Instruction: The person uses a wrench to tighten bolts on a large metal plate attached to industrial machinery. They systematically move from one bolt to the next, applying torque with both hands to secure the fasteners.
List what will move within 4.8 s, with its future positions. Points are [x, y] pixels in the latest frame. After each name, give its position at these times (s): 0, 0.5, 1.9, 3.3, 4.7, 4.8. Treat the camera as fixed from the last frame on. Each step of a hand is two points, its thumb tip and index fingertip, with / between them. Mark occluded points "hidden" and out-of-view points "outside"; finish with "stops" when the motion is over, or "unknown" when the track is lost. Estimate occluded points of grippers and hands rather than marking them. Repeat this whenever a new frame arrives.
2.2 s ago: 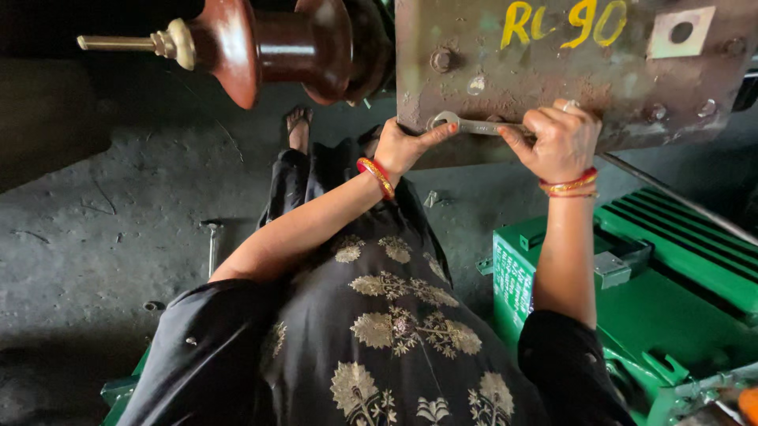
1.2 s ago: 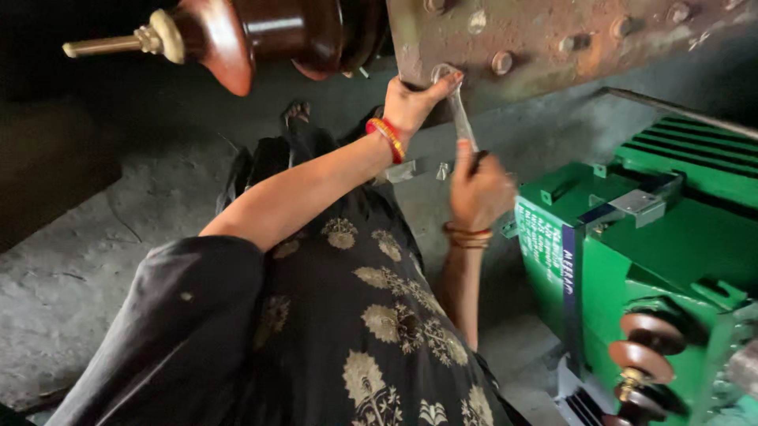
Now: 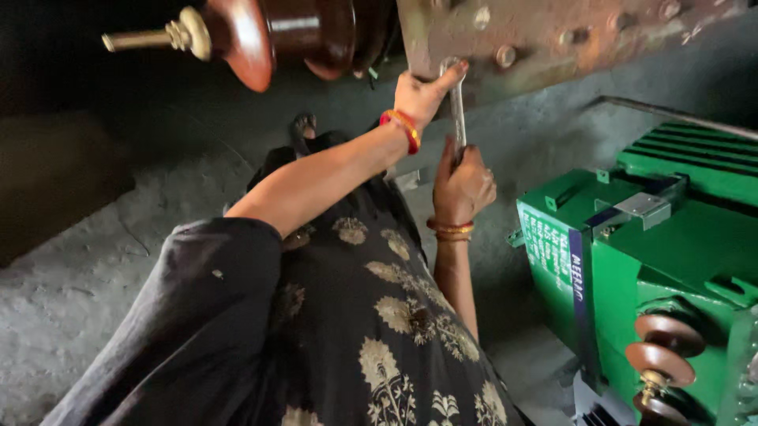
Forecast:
silver open-ended wrench: [458, 124] [517, 74] [524, 78] [529, 102] [492, 171] [488, 169]
silver open-ended wrench: hidden hidden [401, 152] [428, 142] [412, 134] [416, 129]
left hand: [462, 67]/[454, 66] [463, 79]/[454, 77] [401, 68]/[432, 74] [435, 119]/[441, 147] [412, 162]/[413, 156] [418, 155]/[416, 155]
right hand: [444, 144]/[452, 168] [506, 78]/[543, 77] [516, 90]/[557, 86] [509, 114]/[554, 113] [473, 186]/[474, 188] [474, 185]/[475, 191]

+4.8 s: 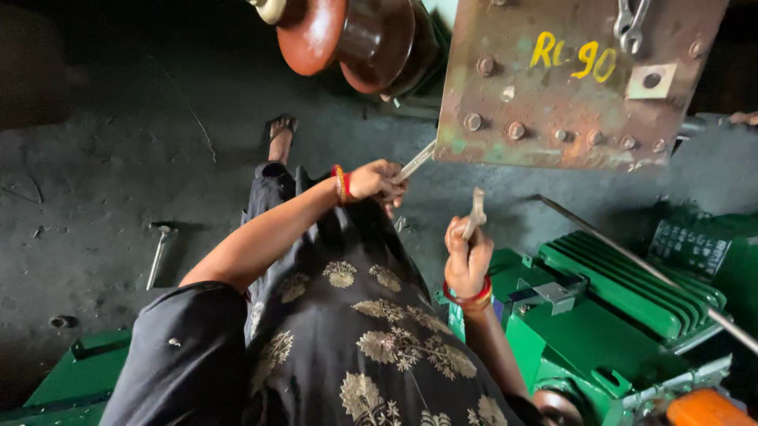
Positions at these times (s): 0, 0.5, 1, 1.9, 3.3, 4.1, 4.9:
silver open-ended wrench: [471, 222] [479, 242] [488, 248] [507, 224] [484, 157] [496, 161] [435, 186]
silver open-ended wrench: [409, 168] [405, 171] [394, 155] [397, 162] [363, 174] [367, 143] [372, 174]
left hand: [404, 191]/[401, 191] [407, 182]/[400, 191] [401, 175]/[395, 178] [418, 133]/[429, 151] [400, 128]/[410, 129] [419, 130]/[430, 137] [412, 135]/[418, 137]
right hand: [456, 232]/[454, 239] [461, 249]/[461, 247] [471, 251]/[470, 252] [518, 224]/[500, 230] [496, 156]/[502, 167] [499, 164]/[518, 172] [434, 190]/[438, 200]

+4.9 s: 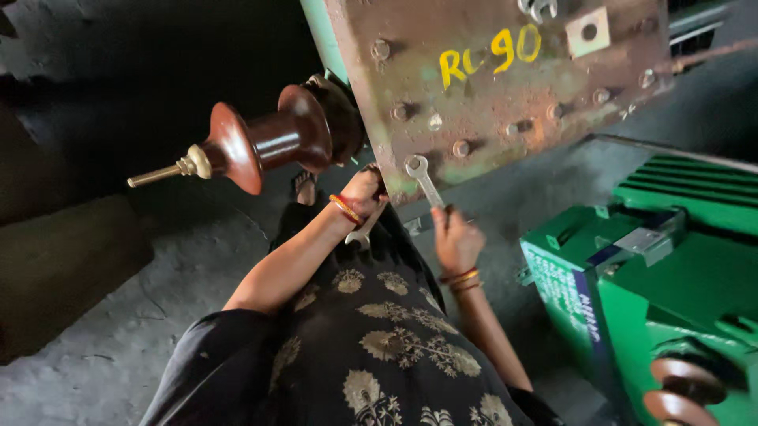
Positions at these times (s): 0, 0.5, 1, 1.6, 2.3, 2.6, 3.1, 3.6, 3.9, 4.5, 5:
silver open-ended wrench: [436, 204] [378, 155] [489, 149] [439, 119] [437, 213] [415, 215] [391, 215] [386, 165] [448, 208] [422, 216] [365, 206]
silver open-ended wrench: [374, 217] [374, 208] [374, 199] [360, 204] [364, 205] [361, 206] [358, 211] [353, 207] [350, 204] [343, 216] [346, 215]
left hand: [396, 166]/[401, 166] [379, 165]/[390, 162] [402, 155]/[414, 158] [388, 170]/[400, 170] [388, 162]/[398, 164] [363, 130]/[396, 151] [370, 139]/[395, 157] [376, 146]/[391, 142] [387, 130]/[408, 146] [380, 141]/[390, 153] [357, 158]/[388, 160]
right hand: [435, 208]/[445, 214] [352, 166]/[333, 146] [498, 149]/[502, 142] [438, 129]/[444, 105] [441, 247]/[418, 243] [402, 251]/[386, 243] [382, 222]/[368, 248] [340, 171]/[326, 194] [452, 217]/[456, 244] [427, 219]/[432, 249] [346, 190]/[325, 223]

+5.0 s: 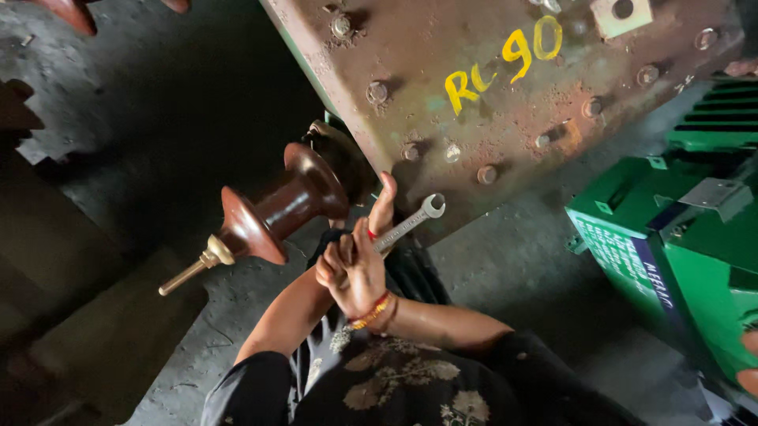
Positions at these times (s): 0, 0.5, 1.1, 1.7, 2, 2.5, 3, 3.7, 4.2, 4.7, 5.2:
silver open-ended wrench: [391, 237] [449, 242] [457, 219] [459, 243] [418, 261] [418, 253] [437, 248] [409, 268] [389, 247] [449, 260] [432, 259]
silver open-ended wrench: [373, 240] [376, 239] [371, 242] [379, 260] [376, 258] [372, 255] [367, 252] [374, 274] [369, 267] [364, 258] [361, 266]
left hand: [373, 178]/[405, 170] [394, 155]/[426, 162] [401, 162]/[424, 177] [415, 172]/[424, 185] [430, 193]/[443, 213] [400, 184]/[414, 197] [395, 175]/[397, 178] [399, 203]/[426, 212] [395, 193]/[411, 192] [388, 175]/[406, 197] [388, 183]/[393, 180]
right hand: [369, 223]/[354, 262] [411, 275]/[420, 291] [464, 228]/[476, 252] [452, 253]/[470, 278] [398, 258]/[392, 290] [409, 262]/[388, 294] [432, 253]/[438, 286] [389, 267]/[386, 292] [368, 246]/[354, 273] [447, 266]/[453, 300] [426, 269]/[433, 298]

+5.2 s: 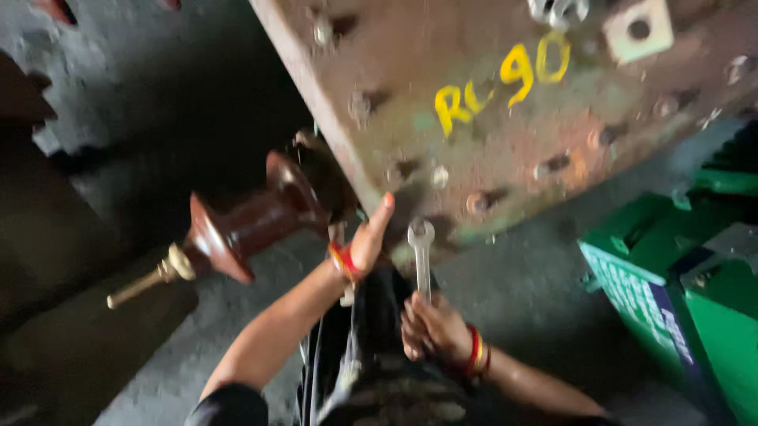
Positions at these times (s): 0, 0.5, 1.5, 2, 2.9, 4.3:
silver open-ended wrench: [424, 284] [411, 278] [555, 269] [557, 205] [462, 122] [436, 192]
silver open-ended wrench: [351, 284] [355, 287] [400, 243] [426, 217] [443, 215] [466, 212]
left hand: [385, 199]/[393, 197] [385, 205]/[398, 201] [375, 225]/[385, 225] [419, 200]/[423, 188] [419, 176]/[422, 164] [442, 175]/[440, 160]
right hand: [416, 294]/[422, 326] [396, 279]/[402, 307] [553, 283]/[523, 274] [562, 219]/[540, 216] [462, 133]/[473, 109] [366, 275]/[360, 272]

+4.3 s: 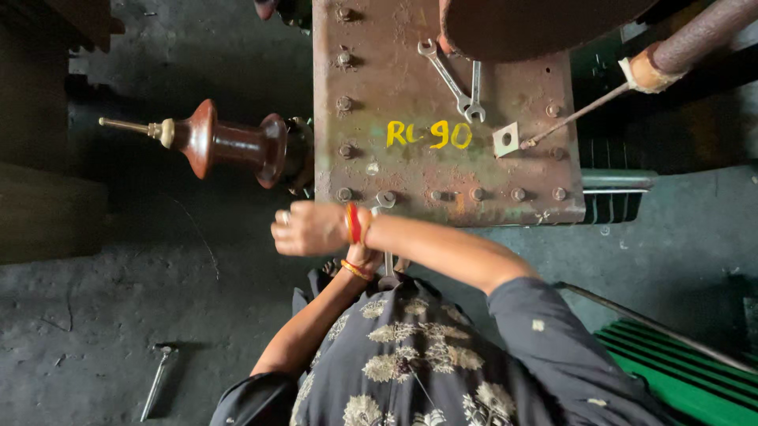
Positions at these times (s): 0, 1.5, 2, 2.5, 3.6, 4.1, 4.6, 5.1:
silver open-ended wrench: [372, 208] hidden [409, 159] [402, 240] [442, 192] [401, 165] [429, 186] [391, 233]
silver open-ended wrench: [388, 258] [377, 251] [369, 260] [366, 267] [388, 256] [383, 259] [386, 254] [390, 242]
left hand: [383, 220]/[386, 211] [336, 207]/[361, 197] [337, 203]/[358, 204] [338, 205]/[363, 207] [371, 201]/[386, 206] [380, 203]/[387, 207] [379, 201]/[384, 201] [384, 192]/[406, 198]
right hand: [292, 246]/[289, 239] [277, 244]/[279, 232] [398, 131]/[421, 125] [404, 263]/[416, 262] [455, 191]/[455, 193] [406, 160]/[406, 155] [445, 202]/[434, 177] [392, 277]/[371, 273]

